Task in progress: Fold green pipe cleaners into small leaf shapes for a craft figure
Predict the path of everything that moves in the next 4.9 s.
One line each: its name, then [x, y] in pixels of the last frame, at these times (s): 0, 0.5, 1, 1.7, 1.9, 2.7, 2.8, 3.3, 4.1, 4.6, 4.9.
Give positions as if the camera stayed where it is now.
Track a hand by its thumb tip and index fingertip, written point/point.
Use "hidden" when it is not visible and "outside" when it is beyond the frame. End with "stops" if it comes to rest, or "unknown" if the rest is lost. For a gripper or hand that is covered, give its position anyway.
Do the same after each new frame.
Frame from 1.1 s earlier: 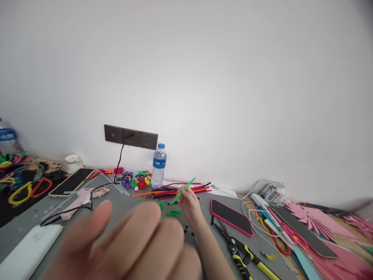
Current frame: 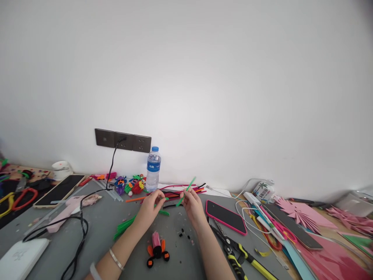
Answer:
green pipe cleaner: [186, 191] [184, 191] [178, 193] [179, 195] [178, 195] [178, 199] [178, 200] [177, 200] [181, 198] [175, 197] [174, 199]
folded green pipe cleaner leaf: [164, 199] [163, 196] [163, 196] [163, 197] [164, 197] [164, 200] [164, 200] [165, 204] [168, 218] stops
left hand: [165, 198]/[165, 201] [161, 194]/[161, 195] [163, 196]/[161, 193] [162, 195]/[160, 195] [162, 195]/[159, 195] [162, 195]/[159, 198] [162, 195]/[160, 198] [165, 198]/[161, 201] [171, 206]/[170, 206] [167, 198]/[162, 205] [171, 212]/[164, 215]
right hand: [184, 190]/[185, 191] [186, 188]/[182, 187] [179, 190]/[172, 195] [175, 192]/[171, 198] [175, 192]/[170, 198] [169, 198]/[169, 201] [169, 199]/[169, 201] [170, 202]/[168, 206] [174, 197]/[177, 197] [170, 200]/[170, 199] [173, 202]/[172, 201]

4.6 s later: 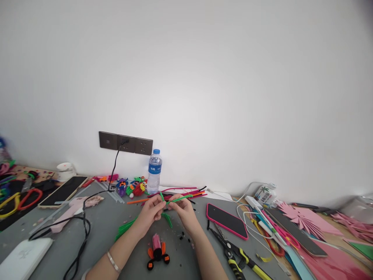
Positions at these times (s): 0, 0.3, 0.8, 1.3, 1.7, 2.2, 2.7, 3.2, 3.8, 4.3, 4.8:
green pipe cleaner: [175, 200] [174, 201] [173, 206] [175, 198] [176, 199] [170, 202] [167, 204] [170, 203] [172, 205] [168, 202] [167, 201]
left hand: [168, 200]/[162, 208] [171, 214]/[164, 217] [170, 226]/[166, 227] [169, 207]/[168, 203] [166, 205]/[165, 206] [163, 197]/[161, 196] [162, 197]/[160, 197] [170, 207]/[163, 207] [171, 213]/[166, 209] [165, 203]/[166, 205] [163, 201]/[165, 203]
right hand: [171, 202]/[171, 202] [173, 204]/[172, 204] [170, 212]/[170, 208] [172, 200]/[176, 198] [172, 201]/[176, 196] [167, 201]/[170, 204] [164, 204]/[163, 205] [172, 202]/[172, 203] [169, 204]/[171, 204] [170, 199]/[172, 200] [171, 199]/[174, 199]

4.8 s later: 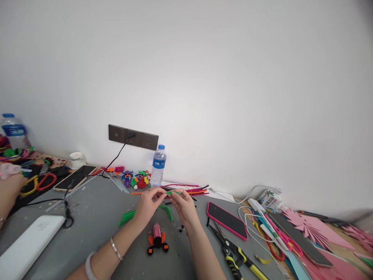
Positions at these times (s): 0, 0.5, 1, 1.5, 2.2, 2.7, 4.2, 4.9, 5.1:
green pipe cleaner: [170, 193] [167, 189] [162, 185] [163, 186] [162, 187] [167, 193] stops
left hand: [166, 193]/[167, 194] [167, 189]/[165, 188] [164, 189]/[161, 187] [165, 189]/[162, 186] [167, 188]/[164, 190] [171, 195]/[165, 197] [166, 194]/[167, 197] [166, 193]/[167, 196] [164, 191]/[165, 193]
right hand: [173, 191]/[176, 192] [172, 193]/[172, 198] [169, 195]/[167, 198] [171, 194]/[168, 197] [172, 191]/[172, 190] [172, 194]/[173, 192] [170, 193]/[170, 197] [173, 190]/[170, 196] [180, 193]/[180, 201]

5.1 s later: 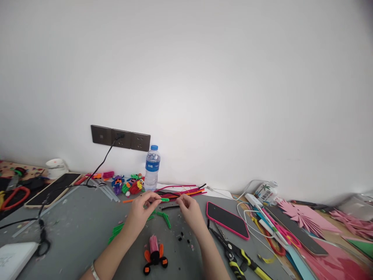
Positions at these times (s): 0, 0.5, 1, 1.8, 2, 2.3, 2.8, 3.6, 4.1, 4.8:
green pipe cleaner: [164, 200] [166, 204] [164, 205] [167, 225] [164, 227] stops
left hand: [160, 199]/[161, 201] [163, 201]/[163, 204] [163, 203]/[164, 208] [162, 221]/[166, 222] [161, 214]/[166, 213] [159, 205]/[161, 207] [155, 197]/[158, 203] [165, 207]/[165, 211] [153, 196]/[154, 206] [152, 213]/[148, 219]
right hand: [177, 198]/[178, 207] [175, 197]/[173, 205] [165, 203]/[166, 209] [180, 203]/[181, 205] [179, 203]/[180, 206] [180, 202]/[181, 205] [180, 199]/[183, 204] [165, 207]/[170, 212] [169, 201]/[170, 205] [173, 196]/[174, 200]

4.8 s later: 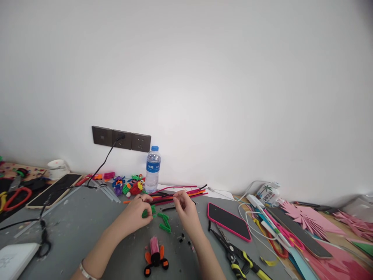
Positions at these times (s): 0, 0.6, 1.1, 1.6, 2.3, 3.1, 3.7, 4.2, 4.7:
green pipe cleaner: [146, 212] [161, 211] [176, 199] [180, 199] [184, 199] [178, 201] stops
folded green pipe cleaner leaf: [163, 215] [163, 215] [163, 215] [162, 211] [162, 205] [162, 201] [165, 200] [166, 202] [166, 203]
left hand: [152, 215]/[148, 220] [160, 200]/[163, 199] unknown
right hand: [174, 197]/[174, 201] [160, 205]/[158, 221] [175, 194]/[171, 204] unknown

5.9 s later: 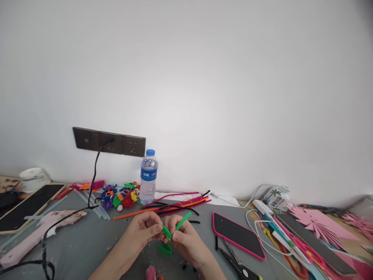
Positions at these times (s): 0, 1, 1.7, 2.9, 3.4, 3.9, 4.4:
green pipe cleaner: [178, 226] [177, 223] [176, 219] [169, 217] [171, 221] [165, 228] [167, 224]
folded green pipe cleaner leaf: [166, 233] [148, 250] [148, 251] [148, 251] hidden hidden hidden
left hand: [165, 223]/[161, 228] [164, 218]/[163, 227] [167, 228]/[159, 235] [162, 220]/[162, 225] [163, 218]/[161, 219] [159, 216]/[154, 216] [160, 215]/[156, 215]
right hand: [173, 235]/[173, 234] [165, 224]/[169, 225] [172, 221]/[171, 221] [172, 215]/[175, 215] [167, 219]/[169, 221] [165, 226]/[162, 231] [167, 224]/[164, 228]

